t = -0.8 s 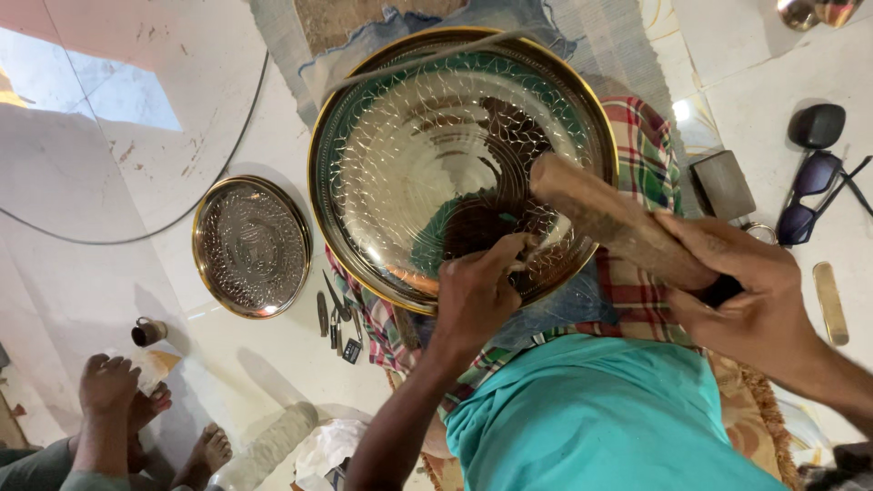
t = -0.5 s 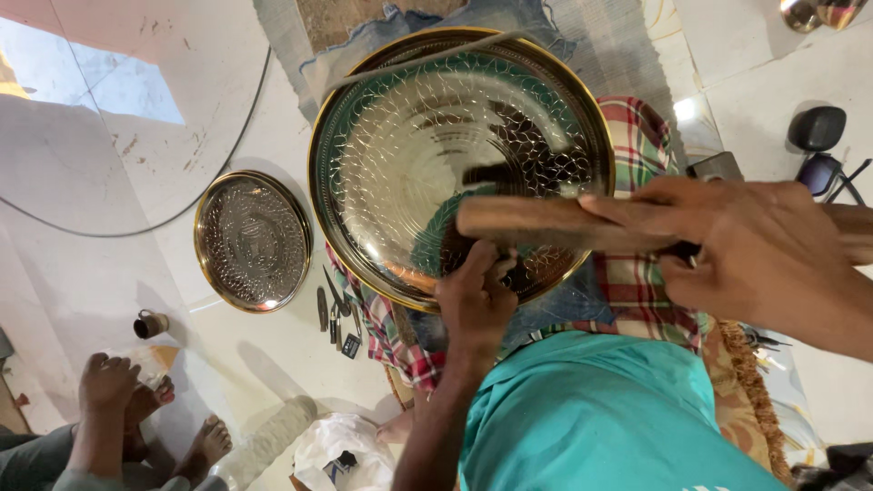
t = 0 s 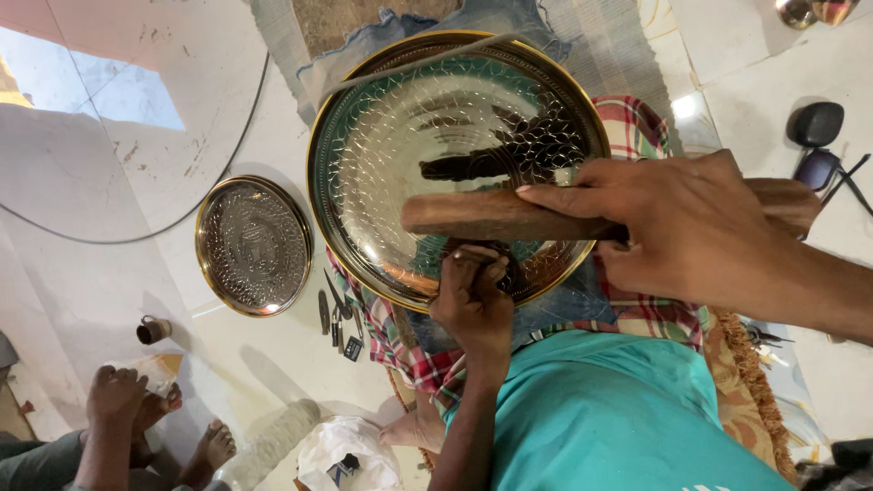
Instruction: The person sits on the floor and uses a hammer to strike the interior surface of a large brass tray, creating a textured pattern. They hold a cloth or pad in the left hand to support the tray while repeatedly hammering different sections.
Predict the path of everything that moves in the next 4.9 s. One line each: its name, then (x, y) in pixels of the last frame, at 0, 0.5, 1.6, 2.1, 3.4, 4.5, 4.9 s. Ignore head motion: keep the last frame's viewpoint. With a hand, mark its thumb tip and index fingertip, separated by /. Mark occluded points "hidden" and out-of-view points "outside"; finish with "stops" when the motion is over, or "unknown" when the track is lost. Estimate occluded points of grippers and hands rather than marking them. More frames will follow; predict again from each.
wooden mallet stick: (600, 213) (591, 195) (596, 212) (581, 209) (587, 173) (670, 305) (685, 315)
small metal punch: (480, 255) (482, 255) (514, 251) (497, 246) (528, 245) (551, 272) (555, 275)
left hand: (487, 268)/(486, 258) (486, 271)/(488, 253) (502, 262)/(516, 250) (498, 261)/(507, 239) (506, 253)/(534, 243) (545, 275)/(576, 267) (546, 276)/(578, 269)
right hand: (607, 255)/(524, 180) (599, 229)/(493, 199) (614, 255)/(565, 176) (629, 267)/(588, 184) (659, 241)/(611, 149) (674, 362)/(698, 305) (687, 367)/(698, 323)

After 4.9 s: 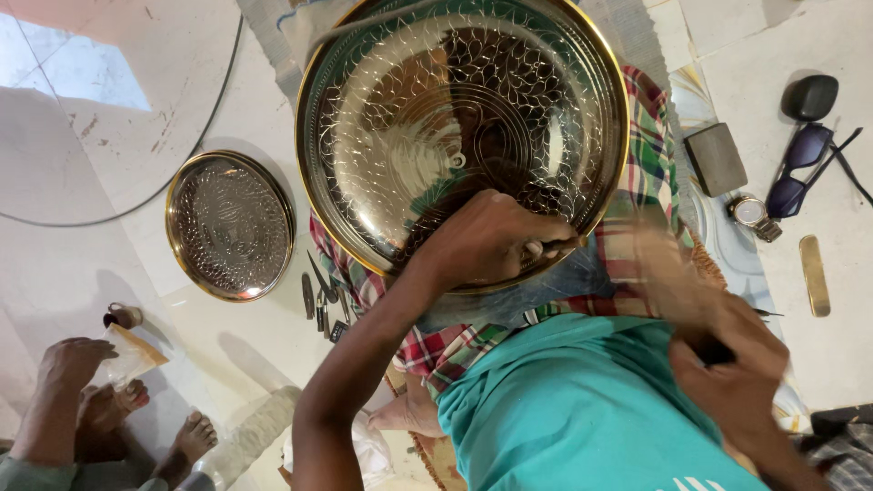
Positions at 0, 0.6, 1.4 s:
wooden mallet stick: (675, 286) (632, 245) (620, 212)
small metal punch: (548, 247) (521, 243) (475, 231)
left hand: (540, 248)/(572, 240) (496, 255)/(528, 226) (492, 239)/(488, 228)
right hand: (677, 338)/(688, 294) (674, 298)/(660, 225) (640, 277)/(634, 188)

